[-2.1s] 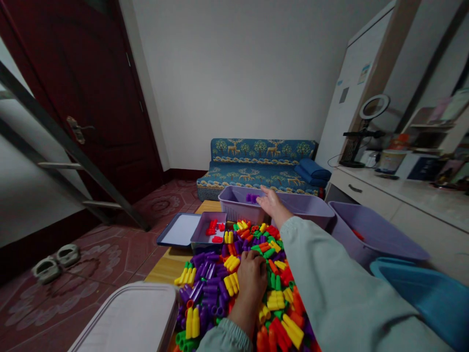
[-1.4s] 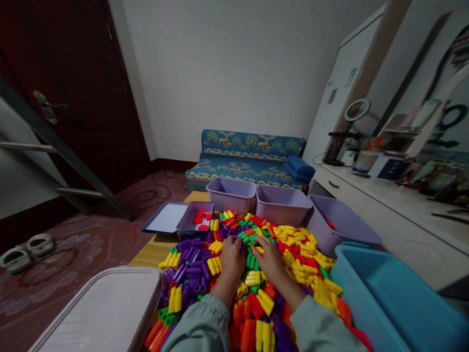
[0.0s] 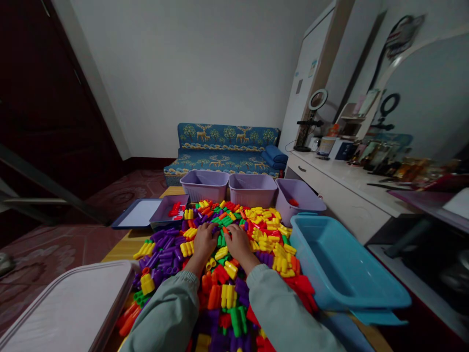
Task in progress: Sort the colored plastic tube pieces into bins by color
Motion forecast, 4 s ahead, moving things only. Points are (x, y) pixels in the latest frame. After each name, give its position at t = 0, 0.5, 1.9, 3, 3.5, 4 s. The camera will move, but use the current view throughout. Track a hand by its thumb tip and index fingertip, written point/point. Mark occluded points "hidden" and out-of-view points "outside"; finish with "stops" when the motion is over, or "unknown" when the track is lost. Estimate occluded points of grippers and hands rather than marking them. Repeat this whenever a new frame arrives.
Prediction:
right hand: (226, 233)/(224, 230) (227, 233)/(224, 230) (245, 217)/(245, 210) (246, 215)/(243, 210) (242, 214)/(241, 211) (226, 214)/(224, 209)

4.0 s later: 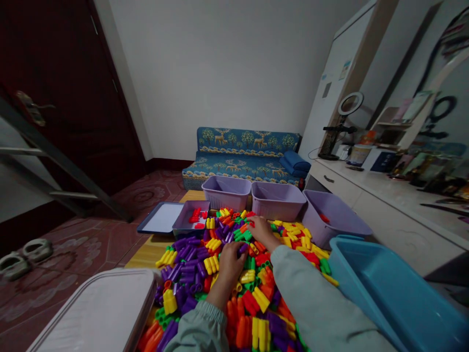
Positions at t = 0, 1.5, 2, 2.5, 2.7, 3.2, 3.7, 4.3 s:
orange tube piece: hidden (276, 243) (264, 244) (258, 250) (262, 249) (269, 247) (274, 243) (334, 211)
left hand: (245, 250)/(246, 244) (245, 251)/(245, 244) (245, 251)/(246, 245) (248, 247)/(245, 236) (239, 242)/(237, 238) (240, 242)/(238, 233) (246, 247)/(243, 240) (249, 249)/(244, 241)
right hand: (250, 226)/(247, 220) (278, 247)/(271, 242) (263, 247)/(264, 243) (261, 253)/(258, 248) (263, 250)/(263, 249) (277, 244)/(269, 241) (283, 237)/(280, 237) (342, 204)/(340, 207)

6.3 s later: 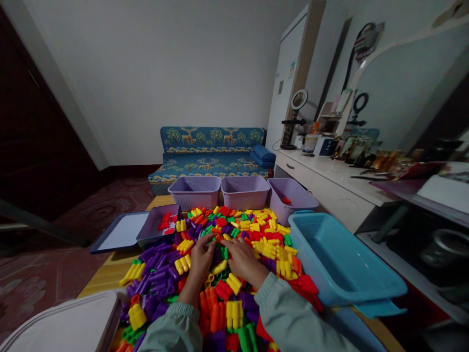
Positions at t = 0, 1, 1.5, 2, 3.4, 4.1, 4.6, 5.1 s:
green tube piece: hidden (216, 242) (225, 238) hidden (296, 218) (320, 253) stops
purple tube piece: hidden hidden hidden hidden hidden (170, 259) (188, 255) (216, 241)
left hand: (215, 241)/(217, 235) (209, 246)/(216, 233) (209, 244)/(213, 243) (214, 244)/(217, 235) (216, 250)/(219, 243) (176, 266)/(166, 247) (192, 261)/(192, 247) (219, 248)/(218, 233)
right hand: (230, 260)/(222, 242) (225, 255)/(217, 240) (224, 241)/(224, 234) unknown

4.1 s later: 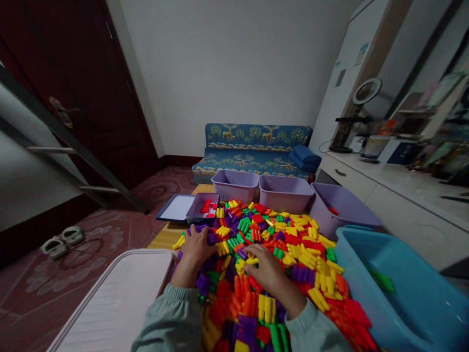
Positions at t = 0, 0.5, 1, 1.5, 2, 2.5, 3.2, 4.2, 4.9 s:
purple tube piece: (211, 239) (226, 240) (253, 234) (252, 235) (232, 229) (234, 236) (248, 237) (251, 241) (251, 241)
left hand: (216, 246)/(209, 228) (230, 246)/(230, 233) (256, 241)/(255, 227) (251, 237)/(251, 231) (229, 229)/(231, 225) (232, 229)/(233, 228) (252, 239)/(249, 231) (249, 244)/(252, 237) (248, 245)/(252, 236)
right hand: (248, 265)/(243, 251) (249, 265)/(247, 241) (259, 256)/(257, 240) (254, 242)/(257, 225) (256, 249)/(255, 245) (260, 250)/(258, 241) (258, 242)/(254, 234) (291, 230)/(291, 226) (283, 222)/(280, 219)

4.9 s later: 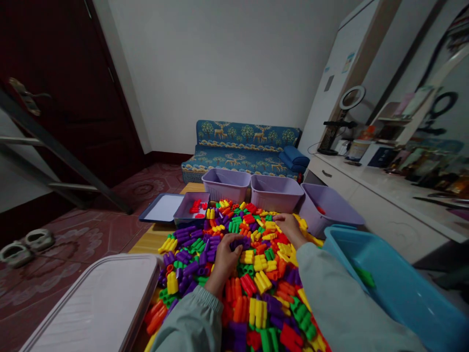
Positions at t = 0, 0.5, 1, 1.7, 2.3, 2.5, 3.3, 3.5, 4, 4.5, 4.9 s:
yellow tube piece: hidden (272, 226) (268, 233) (283, 210) (295, 193) (295, 200) (290, 205) (288, 202) (280, 200) hidden hidden
left hand: (239, 247)/(243, 238) (239, 247)/(243, 239) (239, 247)/(243, 238) (264, 213)/(267, 210) (264, 212)/(269, 206) (263, 218)/(271, 210) (262, 224)/(270, 215) (263, 224)/(270, 215) (265, 215)/(273, 206) (244, 237)/(249, 225) (241, 251)/(246, 236)
right hand: (273, 223)/(270, 220) (277, 230)/(274, 222) (266, 239)/(264, 229) (269, 235)/(266, 227) (295, 190)/(297, 189) (295, 197)/(297, 195) (290, 204)/(291, 200) (289, 201)/(290, 197) (279, 202)/(280, 195) (275, 208)/(275, 198) (265, 233)/(260, 230)

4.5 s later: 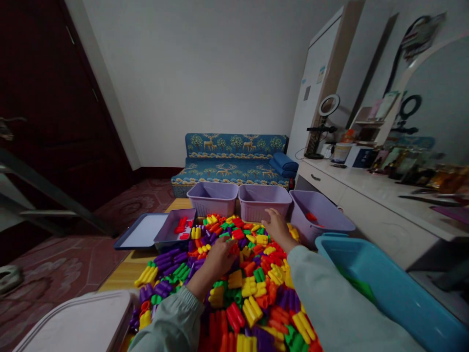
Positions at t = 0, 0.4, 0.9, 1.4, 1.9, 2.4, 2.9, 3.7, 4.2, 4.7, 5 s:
purple tube piece: hidden (232, 265) (220, 248) (218, 248) (216, 239) (231, 244) (229, 237) hidden hidden hidden hidden
red-orange tube piece: hidden hidden hidden hidden hidden hidden hidden hidden (240, 260) (248, 255) (277, 246)
left hand: (233, 256)/(237, 242) (229, 274)/(234, 255) (226, 248)/(224, 245) (230, 250)/(224, 239) (226, 244)/(222, 234) (225, 244)/(220, 233) (229, 236)/(231, 236) (216, 194)/(219, 196) (237, 278)/(234, 255) (235, 279)/(234, 260) (231, 274)/(232, 258)
right hand: (264, 220)/(264, 209) (253, 251)/(248, 246) (289, 304)/(280, 281) (232, 245)/(232, 232) (228, 253)/(222, 236) (236, 243)/(238, 236) (236, 244)/(238, 231) (238, 249)/(243, 240) (240, 264)/(238, 252) (254, 253)/(252, 248) (275, 247)/(269, 241)

